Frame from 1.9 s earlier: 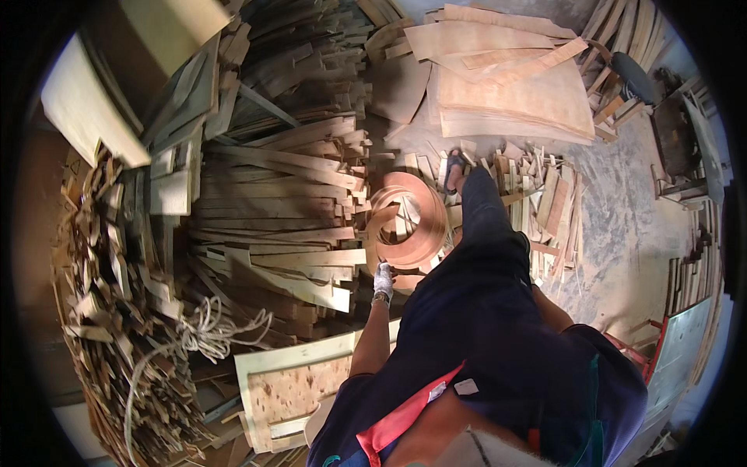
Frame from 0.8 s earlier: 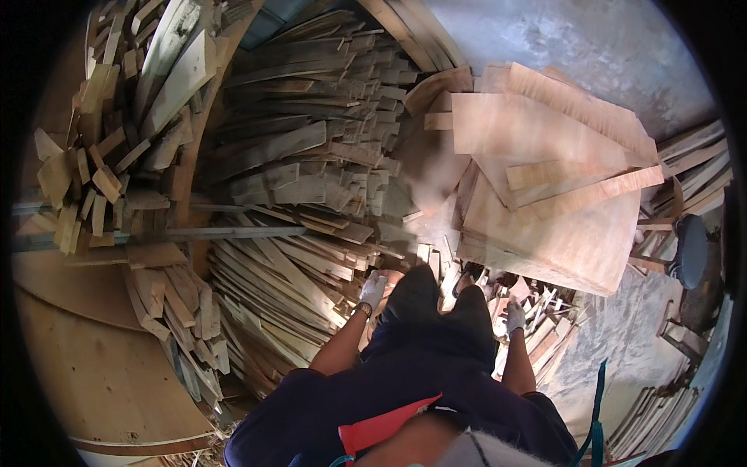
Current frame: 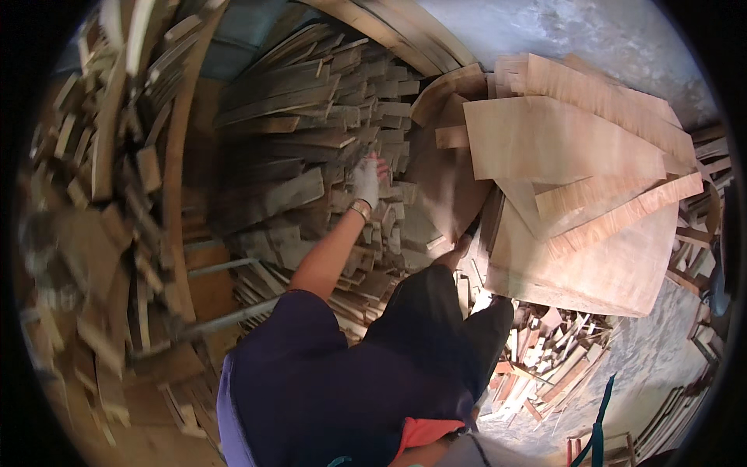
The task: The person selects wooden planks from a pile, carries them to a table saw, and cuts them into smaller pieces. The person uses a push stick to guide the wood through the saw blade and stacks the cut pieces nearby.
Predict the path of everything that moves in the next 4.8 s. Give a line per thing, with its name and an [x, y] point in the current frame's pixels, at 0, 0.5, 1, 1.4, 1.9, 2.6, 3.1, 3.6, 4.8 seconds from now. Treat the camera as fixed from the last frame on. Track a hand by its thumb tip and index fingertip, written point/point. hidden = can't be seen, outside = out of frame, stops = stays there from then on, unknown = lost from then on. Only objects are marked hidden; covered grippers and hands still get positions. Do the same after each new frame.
light brown wooden plank: [278, 103] [288, 94] [304, 114] [349, 135] [419, 182] [586, 270] [601, 272] [593, 232] [593, 232]
left hand: [372, 154]/[379, 156] [324, 98]/[331, 106] [394, 173]/[395, 168] [444, 226]/[450, 225] [428, 200]/[430, 199] [530, 244]/[529, 229] [376, 163]/[363, 157] [347, 161]/[335, 148] [355, 169]/[343, 154]
right hand: [497, 370]/[490, 370] [513, 345]/[510, 346] [427, 172]/[441, 157] [455, 202]/[458, 185] [528, 291]/[543, 278] [534, 367]/[516, 373] [570, 297]/[561, 298] [491, 175]/[500, 173] [332, 25]/[338, 23]

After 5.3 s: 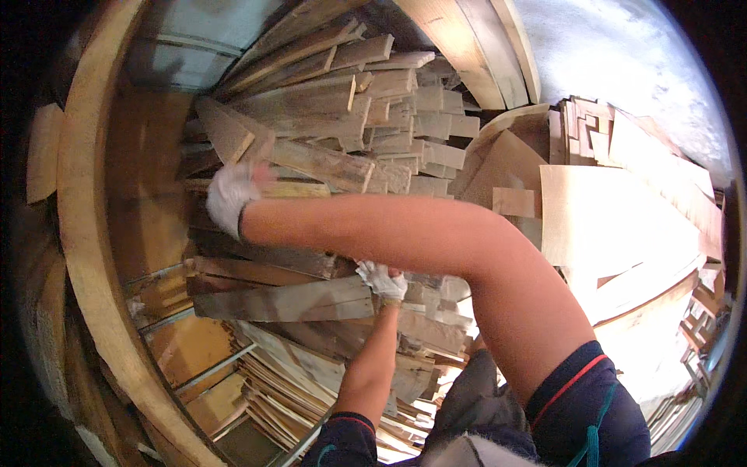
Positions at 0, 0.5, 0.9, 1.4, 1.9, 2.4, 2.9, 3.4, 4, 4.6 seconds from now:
tan plank with knots: [249, 134] [289, 130] [285, 128] [278, 134] [428, 248] [541, 373] [517, 402] [560, 422] [642, 412] [640, 360]
short tan plank: [224, 128] [264, 123] [256, 112] [248, 120] [327, 133] [327, 133] [327, 133] hidden hidden hidden
left hand: [396, 263]/[376, 245] [393, 261]/[377, 235] [396, 268]/[380, 240] [396, 266]/[378, 239] [389, 254]/[371, 231] [467, 266]/[461, 261] [441, 293]/[449, 276] [494, 332]/[514, 334] [585, 371]/[582, 367] [475, 340]/[471, 344]
right hand: [231, 223]/[231, 212] [363, 185]/[362, 166] [316, 159]/[316, 115] [306, 171]/[311, 116] [517, 260]/[490, 261] [580, 372]/[573, 353] [573, 384]/[590, 355] [564, 404]/[581, 387] [560, 435]/[557, 436] [606, 348]/[597, 348]

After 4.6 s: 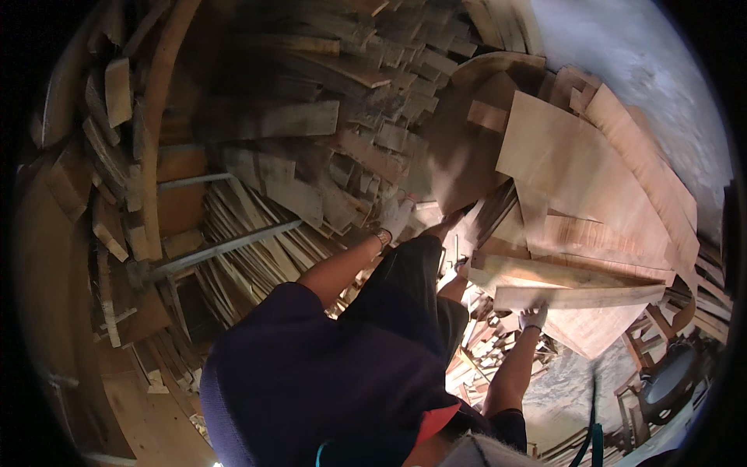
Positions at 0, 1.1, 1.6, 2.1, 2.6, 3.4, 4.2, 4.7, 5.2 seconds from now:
tan plank with knots: [580, 298] [570, 270] stops
reddish wooden plank: [274, 121] [260, 128] [263, 146] [278, 122] [338, 146] [551, 265] [555, 228] stops
brown wooden slat: hidden [259, 101] [259, 101] [259, 101] [259, 101] [259, 101] [275, 92] [280, 101] [290, 81]
left hand: [412, 199]/[408, 207] [334, 139]/[328, 122] [310, 144]/[300, 152] [320, 126]/[301, 136] [439, 208]/[441, 213] [379, 150]/[385, 164] [330, 105]/[320, 112] [346, 127]/[346, 132] [320, 111]/[329, 116]
right hand: [547, 299]/[538, 300] [494, 309]/[495, 307] [490, 301]/[490, 298] [500, 303]/[499, 300] [466, 184]/[472, 174] [530, 343]/[524, 347] [573, 311]/[574, 315] [545, 281]/[554, 275] [526, 290]/[537, 282]

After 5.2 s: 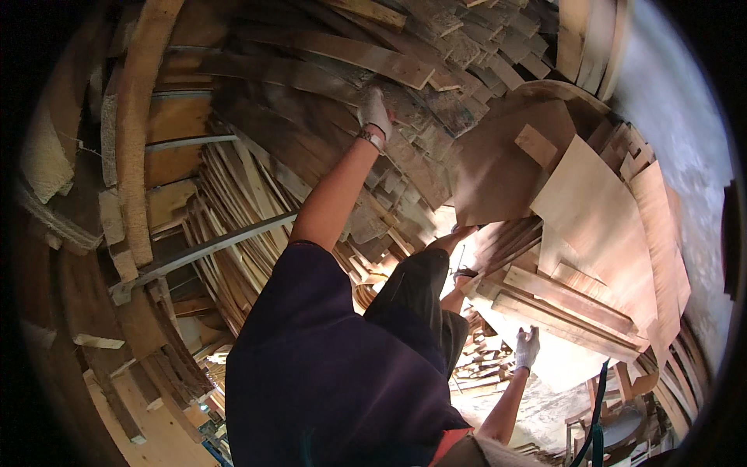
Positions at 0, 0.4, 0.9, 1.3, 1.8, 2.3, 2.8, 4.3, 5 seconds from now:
wide brown plank: [298, 76] [301, 76] [315, 72] [322, 83] [361, 107] [416, 196] [444, 226] [556, 368] [568, 359]
left hand: [371, 89]/[378, 96] [396, 103]/[398, 111] [387, 108]/[377, 115] [393, 125]/[392, 136] [426, 172]/[428, 182] [504, 335]/[505, 336] [465, 333]/[463, 327] [475, 296]/[470, 283] [423, 112]/[428, 109]
right hand: [522, 330]/[533, 325] [504, 331]/[509, 324] [505, 338]/[511, 332] [509, 325]/[514, 318] [514, 315]/[518, 309] [471, 225]/[483, 226] [511, 304]/[513, 309] [536, 362]/[530, 358] [493, 314]/[496, 307]

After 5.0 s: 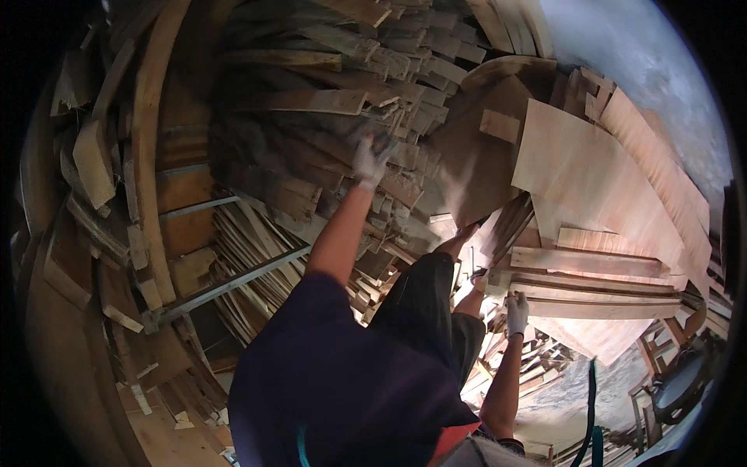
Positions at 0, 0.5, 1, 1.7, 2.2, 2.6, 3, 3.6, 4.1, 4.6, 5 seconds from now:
short tan plank: [350, 8] [350, 8] [350, 8] [350, 8] [350, 8] [350, 8] [350, 8] outside outside stops
blue painted plank: [315, 134] [346, 192] [461, 179] [509, 230] [574, 347] [593, 344] [596, 308] stops
left hand: [369, 134]/[375, 130] [420, 261]/[435, 258] [432, 193]/[449, 194] [511, 275]/[514, 275] [544, 317]/[544, 308] [483, 268]/[476, 257] [466, 248]/[458, 238] [377, 22]/[346, 15] [339, 100]/[321, 99] [343, 113]/[323, 110] [356, 119]/[332, 107]
right hand: [509, 299]/[511, 292] [401, 240]/[412, 238] [578, 282]/[586, 264] [498, 369]/[520, 370] [517, 370]/[505, 372] [566, 349]/[556, 345] [551, 308]/[549, 314] [485, 344]/[491, 349] [526, 260]/[534, 256] outside outside

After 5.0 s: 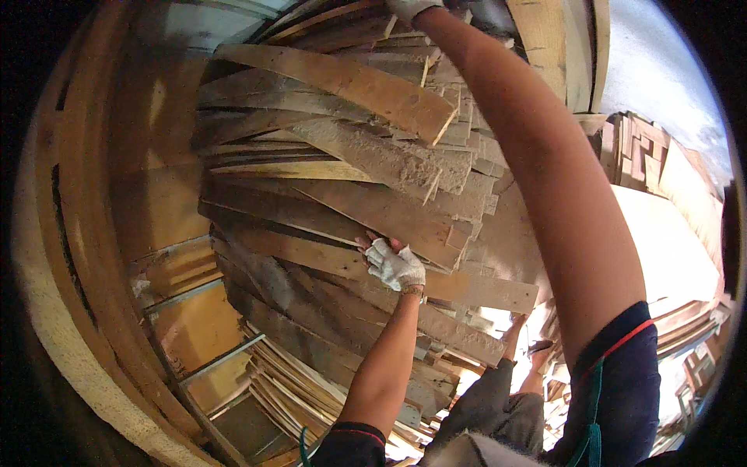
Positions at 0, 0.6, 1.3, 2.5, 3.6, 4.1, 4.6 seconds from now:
light brown wooden plank: [646, 340] [646, 340] [646, 340] [646, 340] [636, 361] [630, 364] [632, 371]
tan plank with knots: [648, 349] [648, 349] [648, 349] [648, 349] [635, 370] [630, 372] [633, 377]
wide brown plank: [652, 373] [652, 373] [652, 373] [652, 373] [636, 396] [636, 392] [640, 401]
blue painted plank: [649, 361] [649, 361] [649, 361] [649, 361] [628, 378] [628, 375] [632, 381]
tan plank with pale patch: [338, 26] [399, 197] [548, 331] [615, 332] [614, 351] [615, 352] [620, 357]
left hand: [402, 243]/[368, 234] [383, 232]/[352, 230] [555, 341]/[551, 327] [605, 345]/[598, 321] [583, 368]/[591, 351] [594, 356]/[580, 351] [588, 335]/[600, 313]
right hand: outside [489, 311]/[493, 303] [558, 419]/[566, 407] [589, 361]/[575, 357] [573, 373]/[575, 381] [576, 367]/[579, 380] [577, 370]/[585, 385]

